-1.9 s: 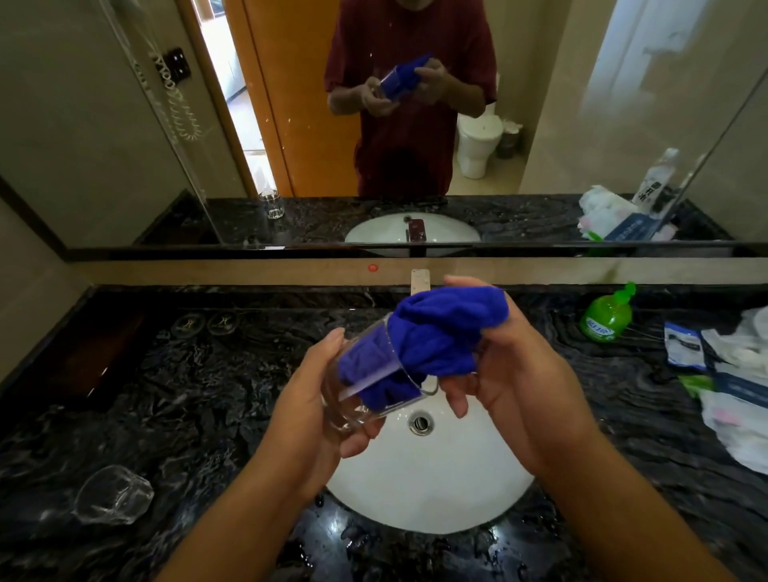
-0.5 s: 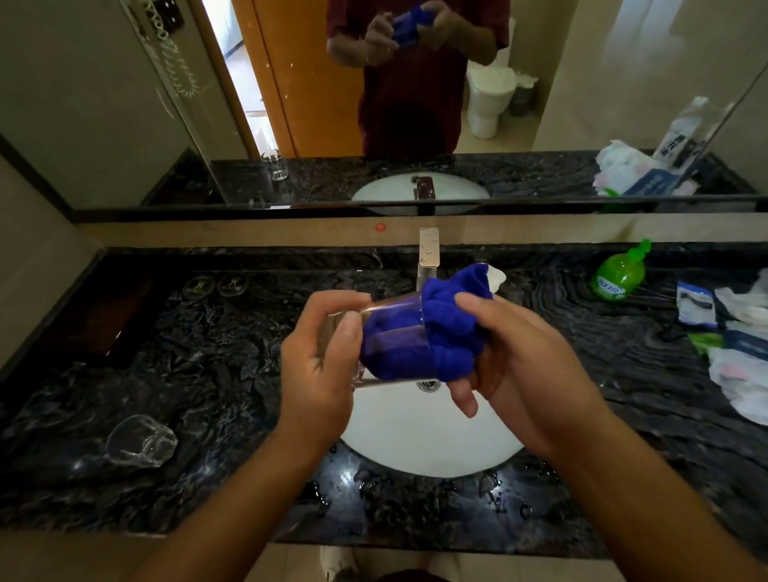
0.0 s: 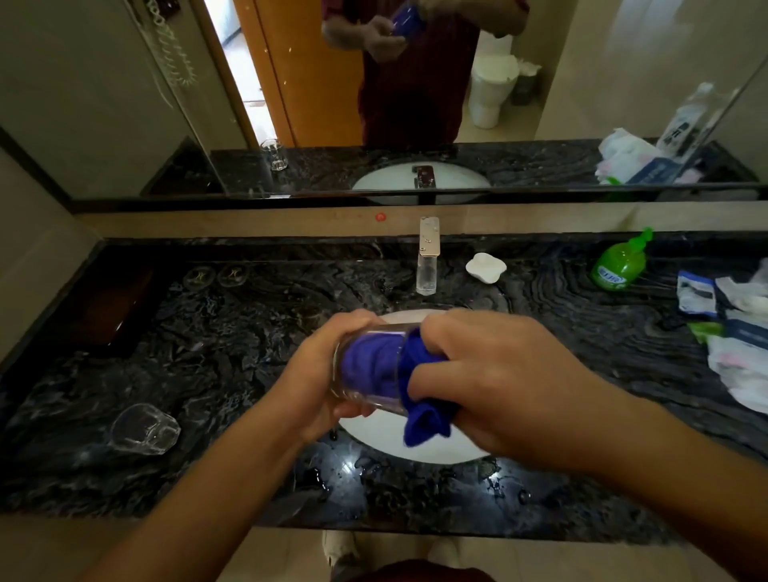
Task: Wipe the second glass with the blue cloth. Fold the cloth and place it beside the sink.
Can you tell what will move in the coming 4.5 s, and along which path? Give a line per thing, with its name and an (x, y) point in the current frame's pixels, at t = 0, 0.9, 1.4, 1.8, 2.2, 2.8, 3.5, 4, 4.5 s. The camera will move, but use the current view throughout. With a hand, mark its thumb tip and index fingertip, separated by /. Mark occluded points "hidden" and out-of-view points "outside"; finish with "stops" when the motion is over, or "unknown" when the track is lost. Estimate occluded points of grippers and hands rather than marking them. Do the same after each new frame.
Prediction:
blue cloth: (408, 378) (413, 364) (520, 374) (490, 384) (406, 440) (293, 428) (279, 417) (233, 396) (165, 313)
smooth clear glass: (378, 366) (392, 361) (395, 289) (439, 305) (331, 416) (187, 462) (188, 468) stops
left hand: (380, 317)/(389, 339) (370, 312)/(390, 334) (353, 255)/(397, 280) (434, 277)/(426, 294) (347, 436)/(330, 376) (216, 481)/(180, 438) (205, 489)/(178, 452) (188, 413)/(194, 379) (156, 303)/(173, 303)
right hand: (432, 393)/(424, 389) (419, 345)/(455, 389) (507, 327)/(474, 298) (465, 344)/(468, 278) (371, 418)/(369, 400) (280, 398)/(267, 386) (270, 385)/(264, 376) (228, 355)/(228, 352) (265, 364)/(273, 349)

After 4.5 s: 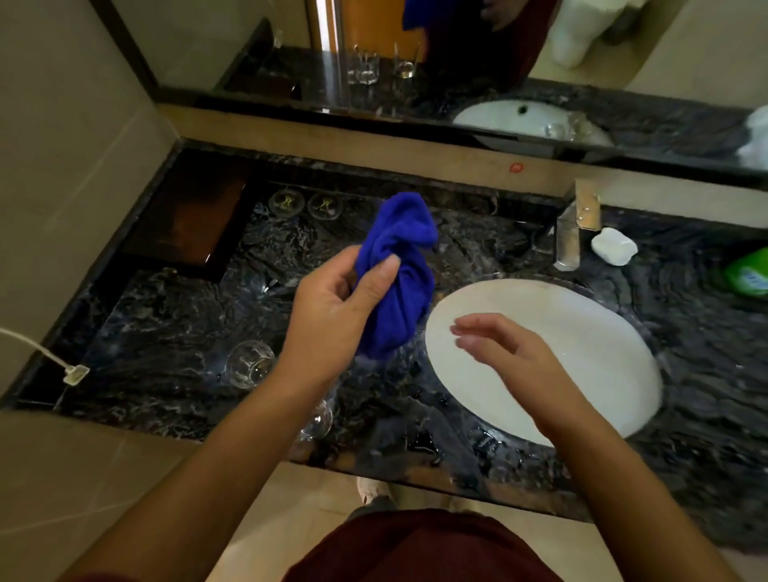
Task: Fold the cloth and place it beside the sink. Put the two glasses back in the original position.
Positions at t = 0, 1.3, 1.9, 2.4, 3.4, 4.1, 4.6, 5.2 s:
blue cloth: (396, 276) (424, 320) (387, 262) (373, 332) (374, 351) (356, 352) stops
left hand: (392, 262)/(401, 264) (358, 301)/(377, 293) (294, 247)/(320, 231) (278, 346)/(307, 345) (327, 314)/(330, 295) (299, 326)/(299, 300) (276, 323)/(269, 308) (260, 394)/(263, 339)
right hand: (456, 341)/(456, 322) (422, 286)/(424, 279) (450, 261)/(461, 260) (434, 392)/(430, 388) (435, 355)/(439, 357) (415, 354)/(413, 335) (350, 408)/(340, 363) (312, 439)/(283, 393)

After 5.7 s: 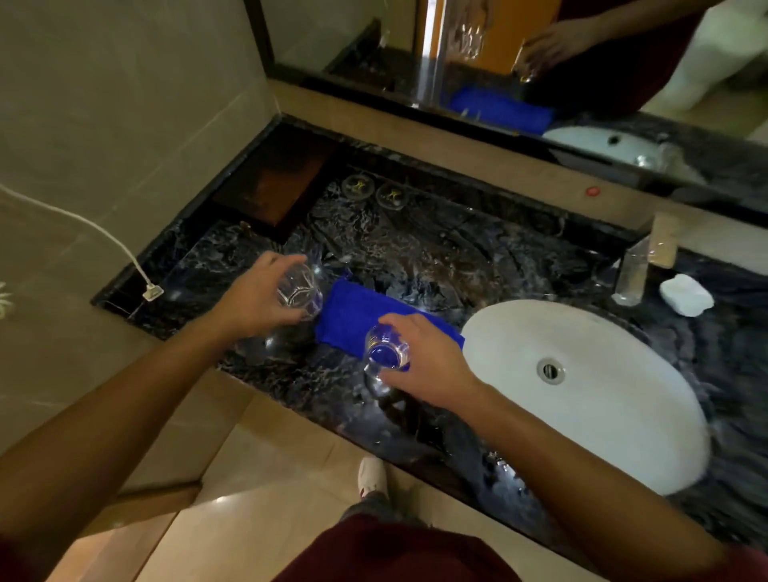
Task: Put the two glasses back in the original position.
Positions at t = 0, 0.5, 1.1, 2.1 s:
smooth clear glass: (386, 349) (478, 243) (418, 186) (394, 180)
faceted clear glass: (301, 289) (334, 214) (325, 167) (357, 171)
left hand: (306, 315)/(303, 259) (345, 236)/(338, 172) (329, 181)/(330, 137) (358, 182)/(362, 145)
right hand: (376, 373)/(382, 316) (463, 257)/(493, 206) (401, 189)/(429, 163) (381, 186)/(404, 159)

